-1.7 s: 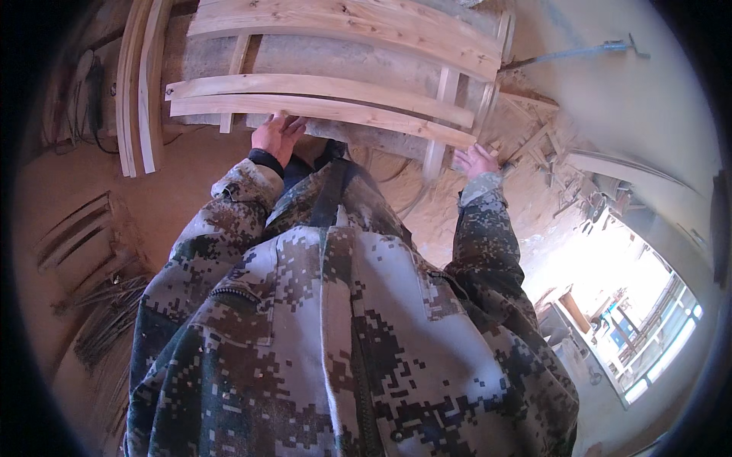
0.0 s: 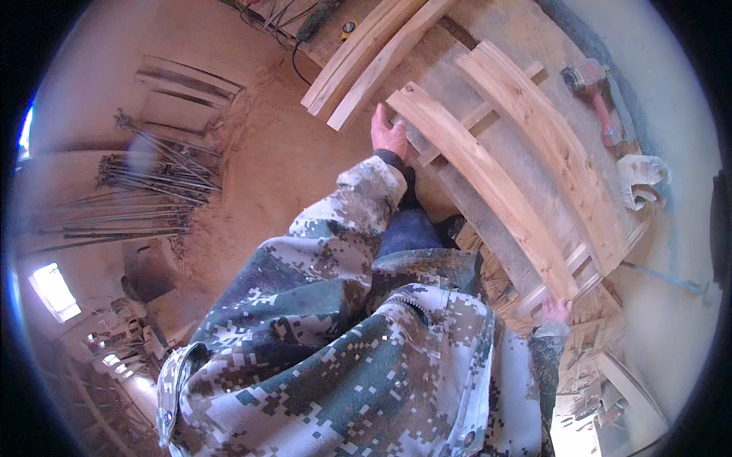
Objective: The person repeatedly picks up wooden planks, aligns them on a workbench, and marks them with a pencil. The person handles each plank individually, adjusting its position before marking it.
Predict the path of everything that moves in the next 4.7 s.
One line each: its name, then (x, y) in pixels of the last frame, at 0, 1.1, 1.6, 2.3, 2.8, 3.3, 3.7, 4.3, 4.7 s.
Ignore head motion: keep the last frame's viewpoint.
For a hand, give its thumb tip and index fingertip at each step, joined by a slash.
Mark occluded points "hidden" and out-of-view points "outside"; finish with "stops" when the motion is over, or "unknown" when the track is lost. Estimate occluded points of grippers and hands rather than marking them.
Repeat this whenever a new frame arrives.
curved wooden plank: (485, 186) (496, 195) (490, 146) stops
curved wooden plank: (496, 174) (506, 182) (498, 129) stops
curved wooden plank: (387, 59) (387, 59) (427, 32) (524, 101) (502, 71) (491, 82) (535, 151) (511, 151) (518, 173)
left hand: (403, 126)/(388, 104) (403, 111)/(395, 83) (373, 122)/(360, 95) (494, 198)/(514, 205) (482, 57)/(503, 59) (453, 55)/(487, 61) (449, 76)/(479, 88) (418, 61)/(413, 56) (421, 68)/(422, 72)
right hand: (561, 298)/(563, 299) (564, 300)/(565, 296) (582, 266)/(591, 258) (530, 142)/(516, 123) (545, 183)/(521, 145) (551, 208)/(572, 157) (578, 228)/(593, 207) (571, 240)/(580, 221) (593, 286)/(595, 285)

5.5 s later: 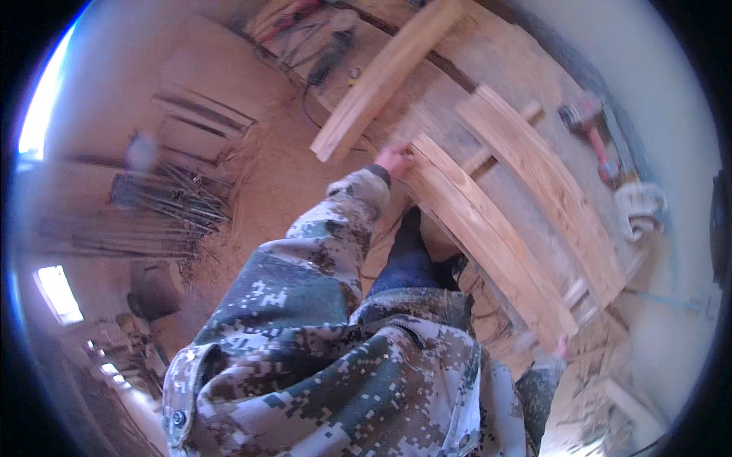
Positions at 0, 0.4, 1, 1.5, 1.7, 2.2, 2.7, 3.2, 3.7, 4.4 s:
curved wooden plank: (476, 249) (461, 233) (461, 233) (461, 233) (461, 233) (461, 233) (461, 233) (461, 233) (461, 233) (456, 201)
curved wooden plank: (487, 236) (464, 216) (464, 216) (464, 216) (464, 216) (464, 216) (464, 216) (464, 216) (464, 216) (456, 183)
curved wooden plank: (499, 225) (476, 205) (476, 205) (476, 205) (476, 205) (476, 205) (476, 205) (476, 205) (476, 205) (467, 172)
curved wooden plank: (384, 80) (368, 65) (358, 53) (391, 62) (420, 80) (413, 120) (403, 165) (399, 199) (416, 200) (430, 203)
left hand: (412, 161)/(415, 154) (344, 141)/(327, 115) (311, 140)/(312, 115) (355, 169)/(354, 129) (374, 144)/(373, 121) (394, 88)/(407, 90) (370, 125)/(384, 126) (375, 161)/(377, 167) (390, 181)/(394, 179) (400, 172)/(401, 166)
right hand: (558, 333)/(555, 327) (555, 327)/(555, 323) (464, 169)/(476, 152) (374, 121)/(390, 117) (396, 152)/(411, 138) (438, 260)/(434, 235) (476, 301)/(473, 289) (507, 299)/(494, 298) (513, 305)/(511, 303) (502, 311)/(509, 308)

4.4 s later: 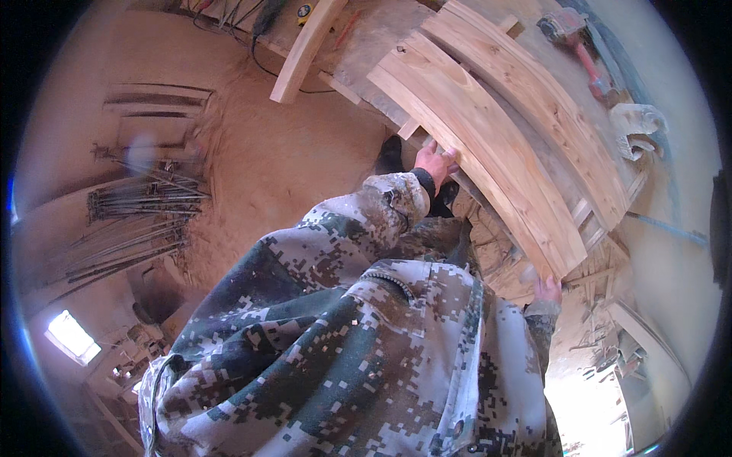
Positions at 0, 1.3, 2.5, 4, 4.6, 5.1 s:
curved wooden plank: (489, 161) (485, 176) stops
curved wooden plank: (511, 138) (519, 151) (504, 145) outside stops
curved wooden plank: (477, 174) (474, 191) stops
curved wooden plank: (309, 40) (309, 40) (309, 40) (376, 28) outside outside
left hand: (451, 148)/(447, 138) (437, 75)/(430, 71) (406, 108)/(407, 84) (339, 4)/(373, 11) outside outside
right hand: (550, 276)/(554, 272) (571, 253)/(585, 256) (528, 184)/(543, 174) (382, 79)/(402, 55) (477, 92)/(483, 85) (511, 94)/(522, 88)

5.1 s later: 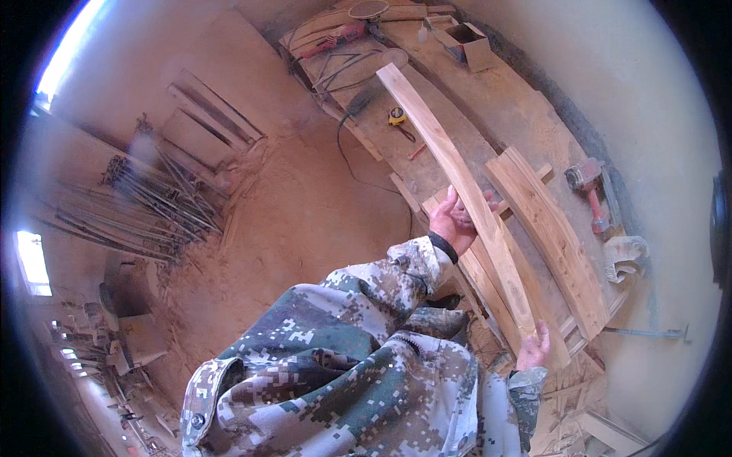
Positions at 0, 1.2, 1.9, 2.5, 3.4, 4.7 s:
curved wooden plank: (486, 337) (486, 337) (486, 337) (486, 337) (486, 337) (447, 260)
curved wooden plank: (480, 280) (480, 280) (480, 280) (480, 280) (480, 280) (452, 268)
curved wooden plank: (469, 192) (478, 204) (476, 198) (484, 218) (474, 223) (488, 226)
left hand: (448, 186)/(478, 187) (433, 140)/(447, 144) (444, 155)/(447, 160) (406, 114)/(408, 110) (402, 131)/(402, 137) (384, 143)/(385, 143)
right hand: (530, 336)/(541, 320) (558, 298)/(550, 296) (564, 306)/(549, 311) (563, 312)/(548, 315) (551, 312)/(546, 329) (522, 346)/(518, 344)

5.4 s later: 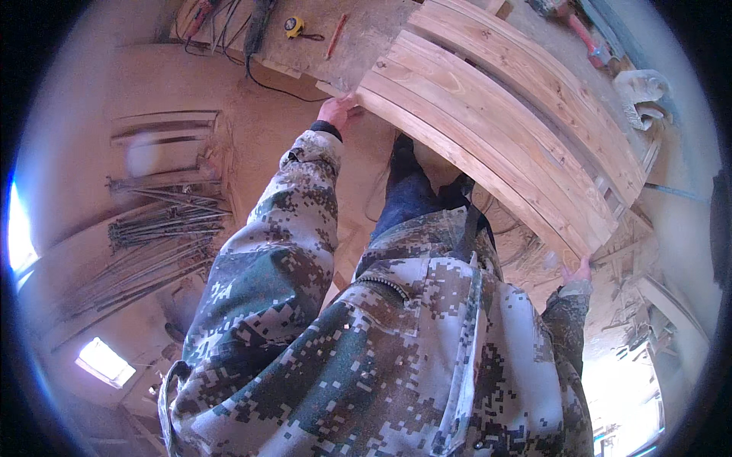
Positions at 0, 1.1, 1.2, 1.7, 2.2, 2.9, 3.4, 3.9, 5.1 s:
curved wooden plank: (480, 153) (490, 167) (490, 167) (488, 167) (490, 170) (469, 168) (459, 192) stops
curved wooden plank: (491, 138) (491, 138) (491, 138) (491, 138) (491, 138) (491, 138) (478, 152) (471, 164) (465, 171)
curved wooden plank: (469, 167) (483, 188) (483, 188) (480, 188) (480, 190) (449, 216) stops
left hand: (351, 93)/(359, 93) (345, 78)/(347, 83) (344, 78)/(347, 82) (343, 79)/(341, 83) (346, 78)/(344, 79) (361, 85)/(365, 86) (345, 91)/(351, 82) (329, 100)/(335, 79) (348, 86)/(344, 81)
right hand: (589, 255)/(580, 251) (584, 254)/(583, 254) (583, 254)/(583, 256) (584, 256)/(582, 256) (584, 254)/(578, 261) (588, 244)/(578, 243) (590, 265)/(586, 254) (591, 277)/(590, 263) (565, 253)/(565, 251)

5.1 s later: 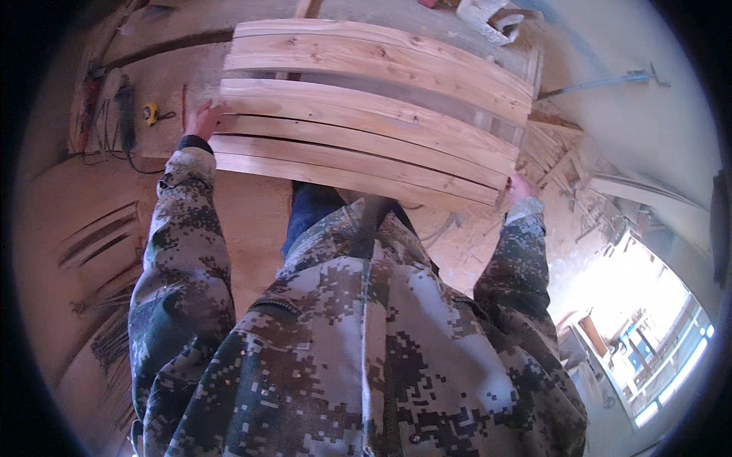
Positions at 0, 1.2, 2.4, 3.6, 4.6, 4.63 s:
curved wooden plank: (366, 139) (368, 115) (370, 147) (370, 143) (366, 136) (366, 136)
left hand: (220, 104)/(218, 102) (199, 122)/(192, 111) (223, 99)/(211, 95) (227, 140)/(225, 124) (211, 137)/(212, 132) (211, 137)/(211, 132)
right hand: (506, 175)/(505, 173) (545, 174)/(543, 160) (511, 170)/(516, 169) (509, 182)/(505, 181) (504, 190)/(503, 186) (504, 191)/(504, 187)

